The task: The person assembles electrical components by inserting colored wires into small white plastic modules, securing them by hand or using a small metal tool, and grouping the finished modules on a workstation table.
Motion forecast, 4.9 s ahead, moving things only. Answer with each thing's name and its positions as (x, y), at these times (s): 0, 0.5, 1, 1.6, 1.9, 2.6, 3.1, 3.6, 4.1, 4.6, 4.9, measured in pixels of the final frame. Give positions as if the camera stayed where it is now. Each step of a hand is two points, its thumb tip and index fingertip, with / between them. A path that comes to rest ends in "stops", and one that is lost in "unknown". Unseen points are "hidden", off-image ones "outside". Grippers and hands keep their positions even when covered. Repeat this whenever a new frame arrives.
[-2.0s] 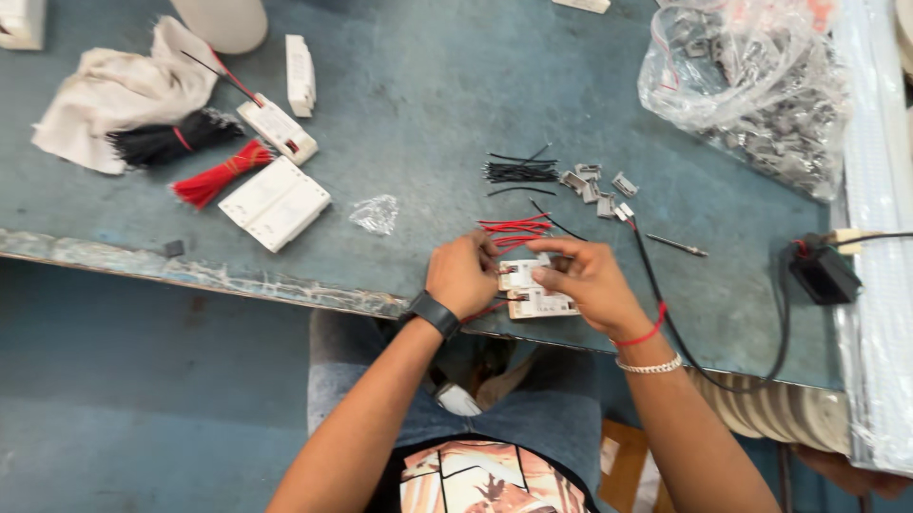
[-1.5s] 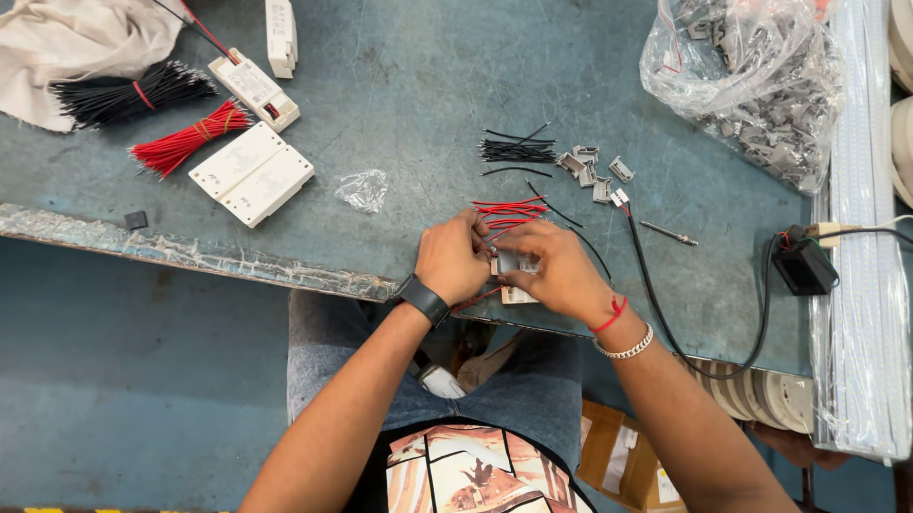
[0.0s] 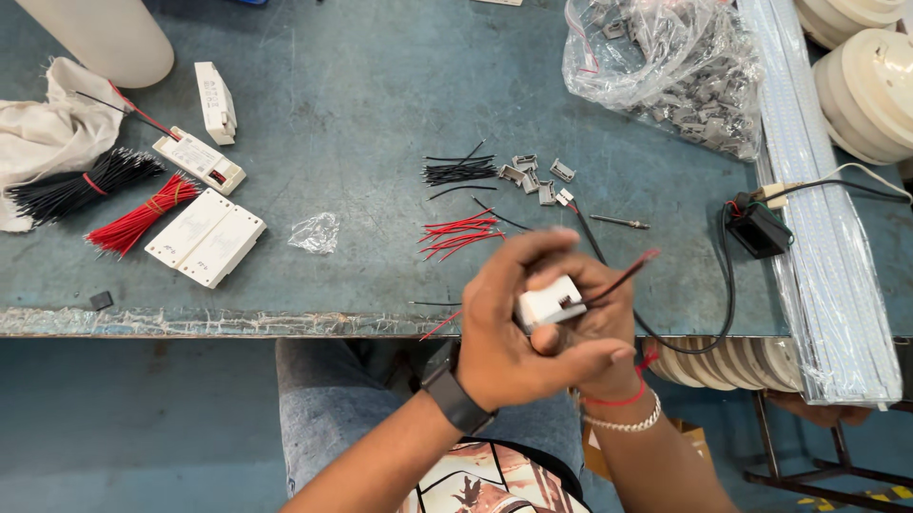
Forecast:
white plastic module: (549, 304) (577, 340) (546, 368) (506, 75) outside stops
gray plastic cover: (559, 316) (588, 355) (512, 151) (483, 74) outside stops
gray plastic cover: (546, 194) (546, 194) (546, 194) (546, 194) (546, 194) (546, 194) (562, 190) (588, 231) (528, 289) (494, 303) (492, 304)
left hand: (613, 350)/(549, 239) (619, 344)/(575, 273) (509, 262)/(521, 252) (415, 248)/(395, 227) (432, 257)/(422, 244) (479, 301)/(477, 302) (484, 300)/(480, 303) (477, 301)/(475, 303) stops
right hand: (541, 340)/(534, 285) (580, 337)/(541, 295) (505, 318)/(488, 274) (523, 76)/(537, 41) (509, 178)/(514, 156) (555, 245)/(560, 235) (561, 203)/(571, 170) (581, 246)/(591, 221) (524, 317)/(512, 280) (493, 323)/(480, 288) (493, 327)/(480, 293)

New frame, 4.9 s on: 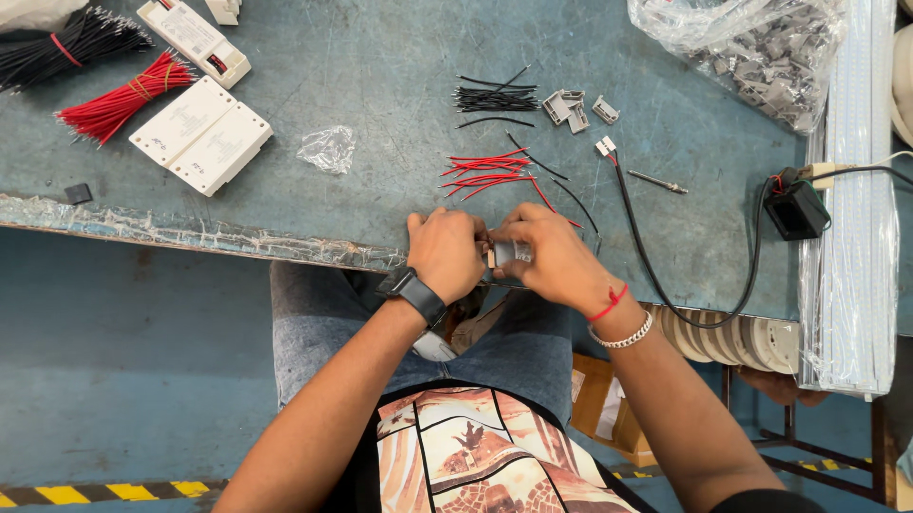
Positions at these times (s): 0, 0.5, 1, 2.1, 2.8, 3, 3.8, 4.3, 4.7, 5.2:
white plastic module: (509, 254) (521, 262) (631, 320) (541, 238) outside outside hidden hidden hidden hidden
white plastic module: (184, 121) (184, 121) (184, 121) (184, 121) (184, 121) (185, 117) (548, 236) (559, 234) (542, 232) (534, 214)
white plastic module: (222, 148) (222, 148) (222, 148) (222, 148) (222, 148) (218, 143) (548, 269) (544, 254) (518, 221) (536, 238)
gray plastic cover: (509, 254) (519, 265) (680, 343) (533, 223) outside outside hidden hidden hidden hidden
left hand: (483, 245)/(481, 247) (497, 256)/(496, 238) (645, 384)/(587, 241) (448, 211)/(439, 185) (315, 160)/(237, 93) (241, 171)/(155, 81) (513, 287)/(524, 203) (544, 264)/(508, 221) (548, 264)/(512, 196) (521, 260)/(548, 191)
right hand: (499, 277)/(490, 239) (500, 282)/(502, 239) (578, 347)/(569, 288) (492, 267)/(500, 218) (534, 225)/(540, 210) (547, 241)/(551, 230) (540, 288)/(575, 219) (529, 270)/(587, 228) (506, 298)/(560, 242) (582, 238)/(586, 225)

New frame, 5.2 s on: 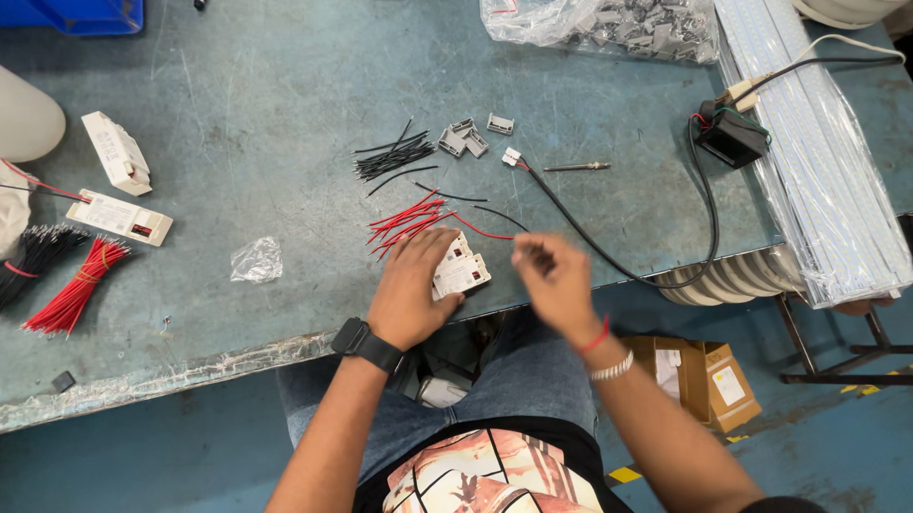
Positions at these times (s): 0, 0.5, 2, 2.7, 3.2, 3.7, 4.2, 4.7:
white plastic module: (455, 252) (443, 256) (453, 253) (433, 261) (433, 261) (433, 261) (433, 261) (419, 273)
white plastic module: (462, 275) (454, 283) (468, 278) (437, 295) stops
small metal tool: (576, 167) (576, 167) (576, 167) (576, 167) (579, 168) (505, 210) (467, 212) (422, 237)
short red wire: (482, 231) (484, 230) (489, 254) (432, 254) (386, 253) (402, 260) stops
short black wire: (504, 217) (493, 212) (485, 251) (425, 258) (376, 264) hidden hidden hidden
left hand: (459, 299)/(456, 230) (410, 248)/(390, 202) (453, 263)/(444, 246) (433, 293)/(456, 289) (381, 272)/(381, 271) (392, 267)/(387, 260) (396, 271)/(388, 271) (399, 272)/(390, 269)
right hand: (514, 255)/(515, 242) (502, 221)/(510, 222) (500, 271)/(510, 272) (442, 318)/(438, 324) (581, 174)/(589, 159) (503, 217)/(508, 171) (459, 222)/(445, 223) (423, 247)/(419, 234)

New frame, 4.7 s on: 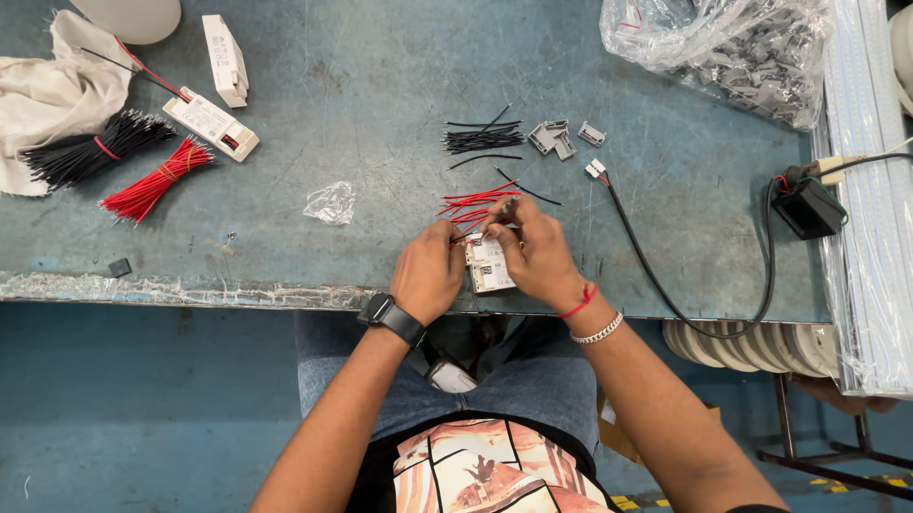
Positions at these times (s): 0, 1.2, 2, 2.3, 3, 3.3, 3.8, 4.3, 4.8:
small metal tool: (498, 215) (509, 224) (502, 225) (499, 226) (498, 225) (550, 207) (670, 186) (672, 196) (672, 196)
short red wire: hidden hidden hidden hidden hidden hidden hidden (499, 191) (502, 151)
short black wire: (526, 190) (526, 190) (526, 190) (526, 190) (526, 190) (526, 190) (526, 190) (541, 177) (576, 180)
left hand: (462, 244)/(453, 239) (458, 253)/(460, 244) (454, 251)/(463, 240) (456, 248)/(460, 235) (463, 248)/(465, 231) (465, 244)/(469, 238) (482, 193)/(476, 188) (476, 192)/(477, 188) (478, 158)/(476, 156)
right hand: (497, 225)/(497, 211) (496, 233)/(500, 220) (491, 236)/(496, 223) (489, 238)/(493, 225) (489, 238)/(490, 225) (529, 218)/(535, 199) (650, 186)/(661, 177) (555, 196)/(563, 197) (569, 198)/(571, 198)

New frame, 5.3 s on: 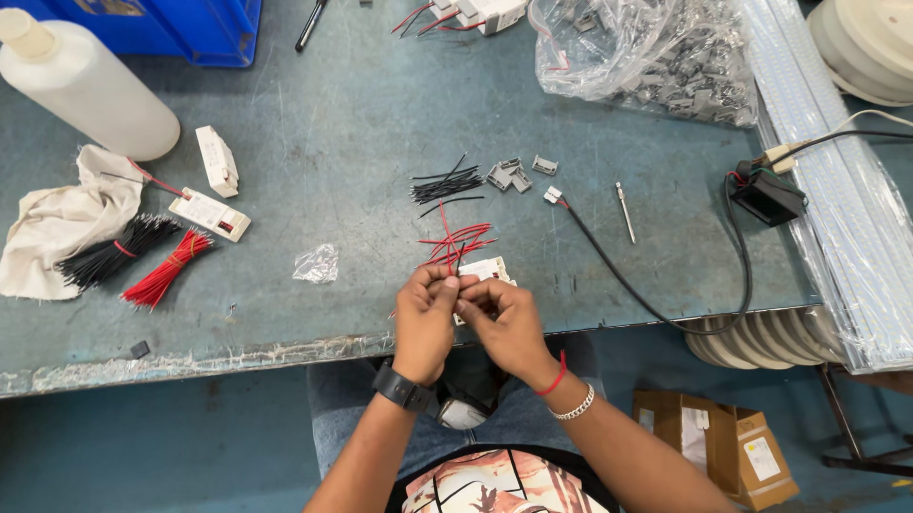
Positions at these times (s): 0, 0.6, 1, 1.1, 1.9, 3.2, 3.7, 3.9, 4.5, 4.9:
small metal tool: (625, 212) (622, 202) (573, 232) (551, 250) (476, 289) (479, 280) (476, 284) (474, 285) (482, 284) (620, 207)
short red wire: (451, 259) (448, 301) (449, 301) (449, 300) (452, 310) (452, 306) (452, 307) (452, 306) hidden hidden
short black wire: (459, 262) (445, 304) (445, 304) (445, 303) (446, 312) (449, 309) (450, 309) (450, 309) hidden hidden
left hand: (452, 280)/(457, 273) (432, 310)/(431, 303) (446, 309)/(439, 307) (446, 308)/(439, 308) (446, 315)/(442, 310) (441, 310)/(436, 309) (443, 305)/(435, 306) (444, 307)/(436, 306) (450, 308)/(443, 308) (454, 315)/(453, 305)
right hand: (457, 305)/(456, 298) (616, 211)/(634, 206) (571, 234)/(576, 211) (548, 252)/(553, 232) (475, 296)/(473, 282) (475, 284)/(474, 265) (472, 290)/(473, 274) (470, 291)/(471, 278) (484, 282)/(488, 271) (607, 210)/(622, 191)

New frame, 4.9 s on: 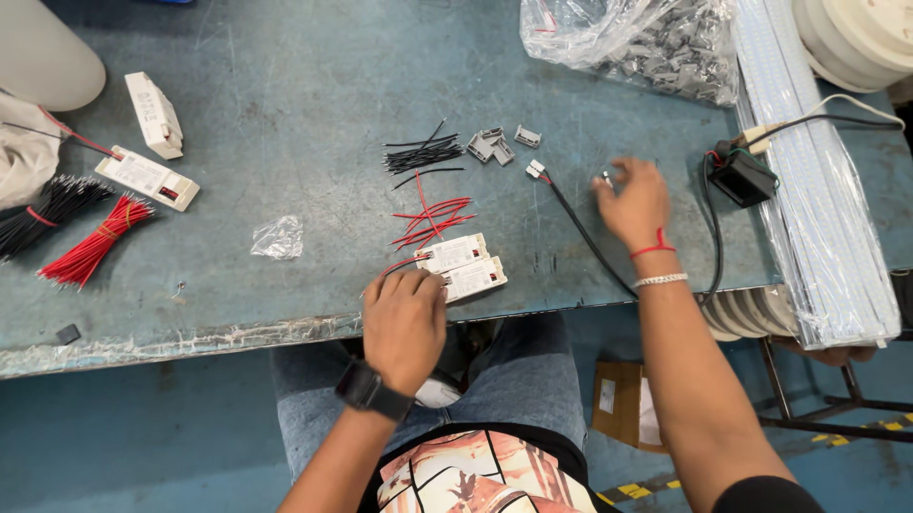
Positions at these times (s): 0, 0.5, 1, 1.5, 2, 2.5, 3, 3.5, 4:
white plastic module: (452, 254) (452, 254) (455, 252) (452, 253) (429, 263) (427, 265) (434, 264) (482, 277) (492, 341)
small metal tool: (609, 182) (619, 206) stops
gray plastic cover: (502, 152) (508, 155) (506, 238) (508, 250) (409, 271) (403, 273) (419, 268) (477, 300) (490, 372)
short red wire: (398, 265) (411, 261) (423, 258) (420, 259) hidden hidden hidden hidden (495, 339)
left hand: (440, 293)/(439, 283) (427, 281)/(428, 268) (416, 264)/(417, 262) (405, 260)/(409, 256) (404, 265)/(406, 255) (407, 268)/(404, 253) (400, 267)/(401, 243) (524, 369)/(440, 207) (565, 375)/(490, 255)
right hand: (596, 185)/(612, 166) (519, 159)/(528, 148) (519, 245)/(510, 230) (510, 262)/(502, 231) (432, 283)/(404, 251) (429, 280)/(405, 253) (427, 282)/(417, 247) (487, 311)/(470, 254) (504, 374)/(480, 307)

